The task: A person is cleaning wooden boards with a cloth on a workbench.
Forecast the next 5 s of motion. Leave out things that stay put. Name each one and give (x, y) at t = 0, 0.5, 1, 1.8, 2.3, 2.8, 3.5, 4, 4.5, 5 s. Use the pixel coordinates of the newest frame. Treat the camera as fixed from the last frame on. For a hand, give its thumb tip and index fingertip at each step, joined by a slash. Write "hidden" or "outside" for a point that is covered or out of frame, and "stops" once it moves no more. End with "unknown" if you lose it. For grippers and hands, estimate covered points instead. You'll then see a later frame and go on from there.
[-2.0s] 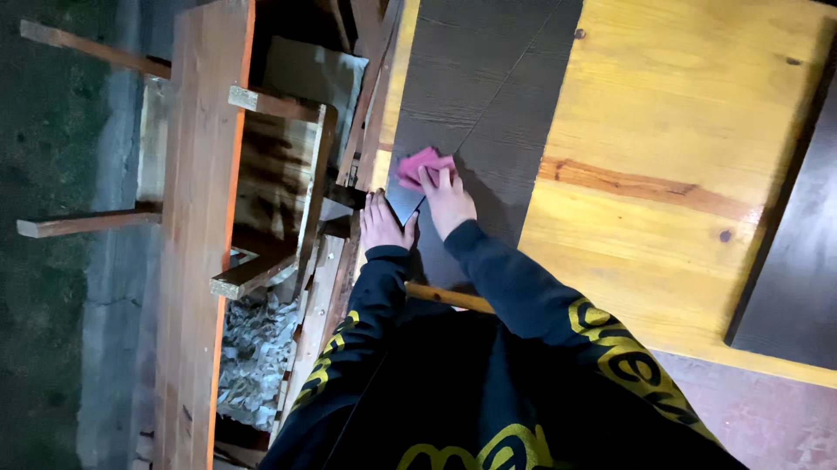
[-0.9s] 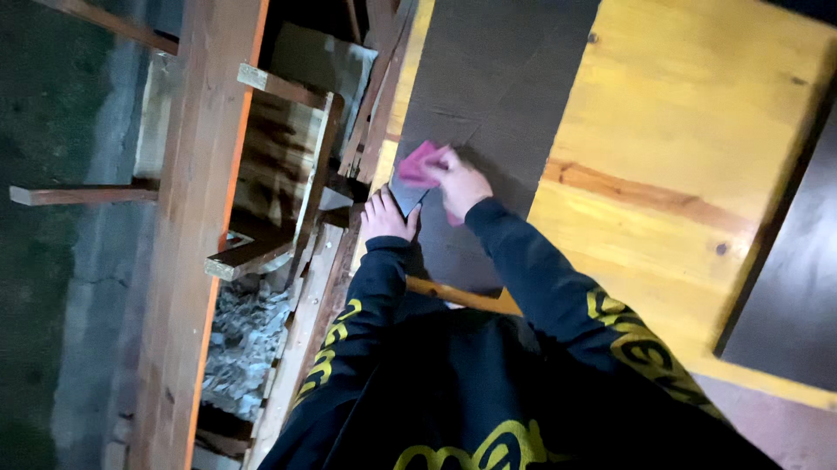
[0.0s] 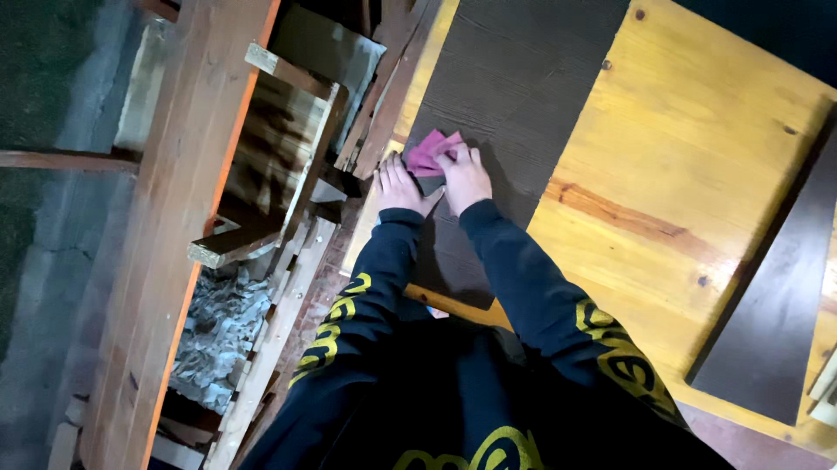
pink cloth: (430, 154) (431, 151) (450, 121) (445, 101) (440, 104) (435, 100) (479, 80) (476, 77) (486, 70) (496, 67)
left hand: (445, 192)/(396, 154) (439, 187)/(396, 155) (439, 188)/(394, 155) (430, 192)/(395, 156) (428, 196)/(396, 156) (431, 194)/(394, 157) (443, 186)/(393, 157) (457, 173)/(403, 124) (452, 179)/(416, 116) (452, 166)/(421, 119)
right hand: (450, 168)/(438, 158) (440, 175)/(439, 151) (411, 158)/(427, 114) (423, 129)/(434, 103) (422, 131)/(432, 106) (417, 131)/(427, 102) (454, 109)/(457, 84) (449, 106)/(463, 75) (459, 96)/(471, 70) (472, 95)/(480, 70)

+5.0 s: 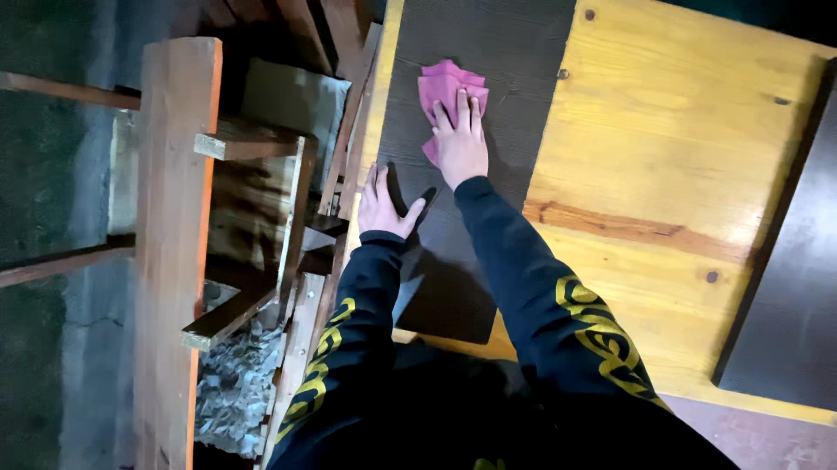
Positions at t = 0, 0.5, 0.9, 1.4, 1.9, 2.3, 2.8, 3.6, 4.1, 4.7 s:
pink cloth: (451, 97) (462, 90) (466, 76) (473, 80) (480, 69) (442, 72) (436, 55) (418, 59) (425, 36) (457, 18)
left hand: (426, 202)/(386, 164) (427, 201)/(390, 170) (427, 200)/(391, 172) (423, 198)/(390, 171) (425, 200)/(391, 172) (424, 200)/(391, 171) (423, 199)/(392, 173) (421, 197)/(390, 174) (422, 195)/(388, 172) (422, 197)/(386, 183)
right hand: (433, 128)/(435, 103) (448, 125)/(447, 100) (452, 114)/(446, 90) (456, 118)/(456, 89) (458, 98)/(461, 78) (423, 104)/(428, 86) (417, 89)/(424, 63) (403, 92)/(409, 75) (409, 87)/(418, 53) (442, 62)/(449, 34)

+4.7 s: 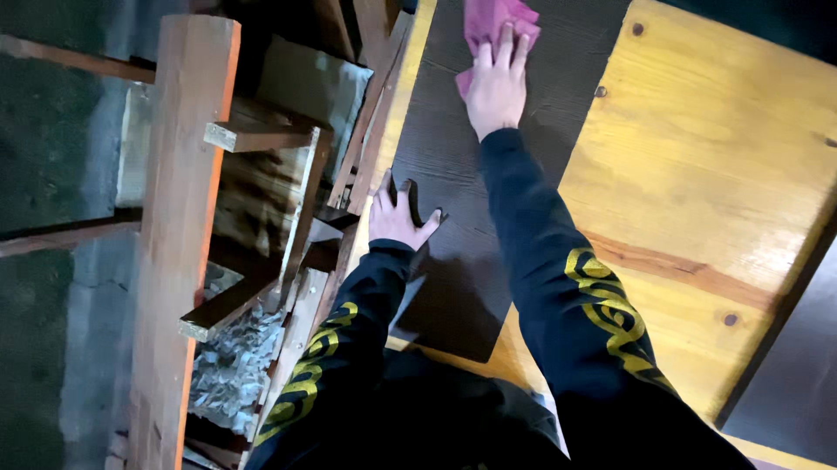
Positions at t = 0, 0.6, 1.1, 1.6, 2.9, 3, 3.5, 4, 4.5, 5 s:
pink cloth: (497, 29) (529, 38) (535, 42) (550, 44) (584, 23) (582, 24) (602, 6) outside (528, 2) (547, 29)
right hand: (475, 73)/(486, 45) (489, 85)/(512, 61) (499, 83)/(515, 62) (527, 77)/(525, 64) (569, 47)/(569, 35) (567, 62)/(561, 52) (591, 28)/(591, 14) (548, 46)/(554, 9) (525, 45)/(522, 22) (480, 65)/(522, 20)

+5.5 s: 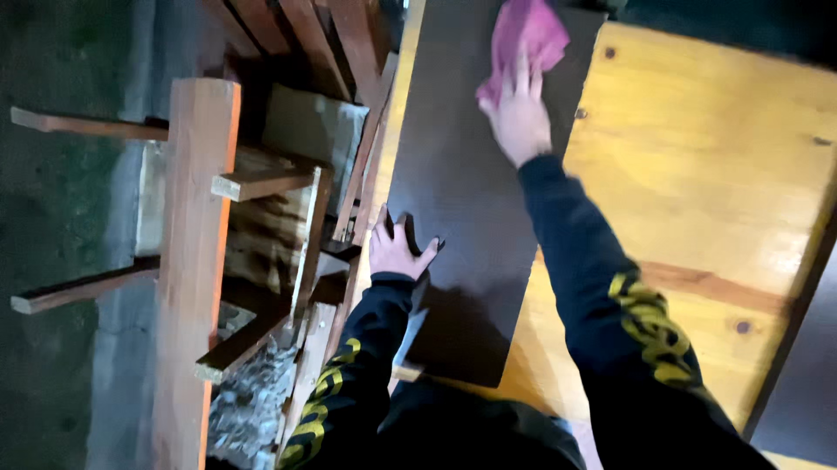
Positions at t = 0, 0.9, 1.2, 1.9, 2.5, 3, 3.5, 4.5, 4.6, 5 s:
pink cloth: (526, 43) (482, 24) (456, 40) (478, 26) (472, 68) (473, 89) (517, 293) outside outside outside
left hand: (436, 241)/(403, 216) (437, 243)/(402, 225) (436, 243)/(401, 226) (437, 239)/(401, 230) (438, 241)/(403, 220) (435, 234)/(406, 216) (479, 296)/(500, 283) outside outside outside
right hand: (474, 98)/(504, 56) (437, 79)/(463, 36) (430, 106)/(426, 79) (426, 65)/(459, 34) (421, 109)/(456, 86) (441, 137)/(461, 103) (492, 369)/(520, 321) outside outside outside

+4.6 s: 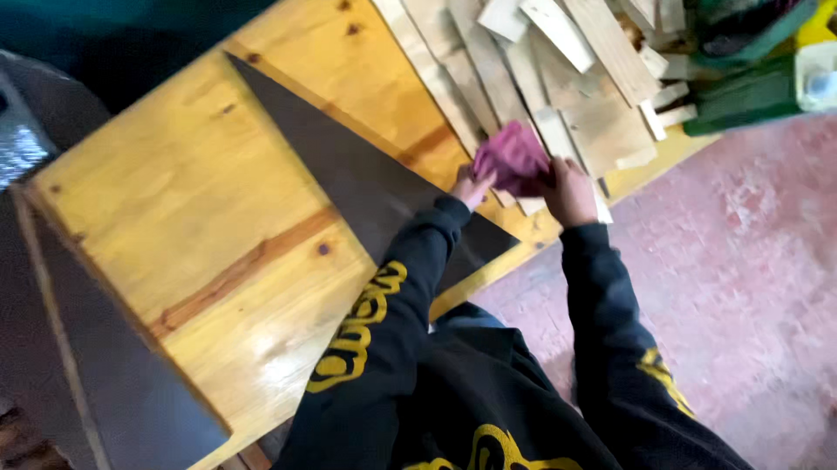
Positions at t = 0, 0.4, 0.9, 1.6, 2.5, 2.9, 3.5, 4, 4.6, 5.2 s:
pink cloth: (514, 159) (543, 131) (562, 110) stops
dark brown triangular board: (24, 339) (24, 339) (24, 339) (28, 318) (26, 298) (108, 237) (237, 176) (379, 174) (384, 31) (368, 39)
left hand: (505, 170)/(494, 171) (518, 142)/(506, 130) (322, 297)/(308, 292) (132, 435)/(78, 457) (150, 439)/(128, 450) (171, 453)/(156, 411) (282, 269)/(261, 216) (351, 207)/(368, 205) (424, 199)/(372, 178) (429, 214)/(384, 186)
right hand: (533, 186)/(549, 175) (574, 157)/(600, 128) (446, 215)/(451, 200) (182, 351)/(174, 342) (96, 295)/(123, 297) (63, 236)/(72, 266) (288, 206)/(299, 220) (468, 175)/(460, 173) (464, 48)/(466, 30) (434, 44)/(434, 37)

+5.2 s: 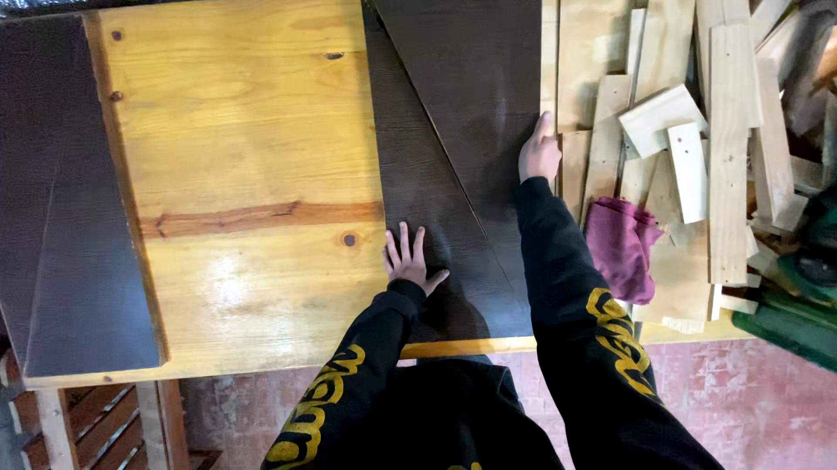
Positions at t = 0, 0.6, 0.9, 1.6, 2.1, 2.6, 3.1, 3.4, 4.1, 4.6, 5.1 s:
pink cloth: (621, 249) (621, 249) (621, 249) (617, 241) (558, 270) (523, 299) (513, 296) (520, 276) (506, 270) (502, 263) (499, 256)
dark brown triangular board: (484, 85) (477, 102) (477, 102) (481, 148) stops
left hand: (447, 274)/(421, 227) (449, 273)/(421, 230) (447, 271)/(419, 229) (440, 267)/(415, 234) (448, 364)/(448, 332) (442, 322)/(431, 282) (443, 318)/(432, 280) (445, 320)/(432, 281) (442, 312)/(434, 268) (435, 292)/(429, 257) (437, 293)/(426, 252)
right hand: (541, 126)/(544, 117) (521, 133)/(530, 137) (511, 146)/(529, 144) (614, 259)/(662, 257) (569, 320)/(579, 299) (518, 326)/(524, 300) (507, 322)/(512, 298) (516, 303)/(520, 278) (499, 295)/(505, 272) (495, 284)/(500, 263) (492, 278)/(498, 255)

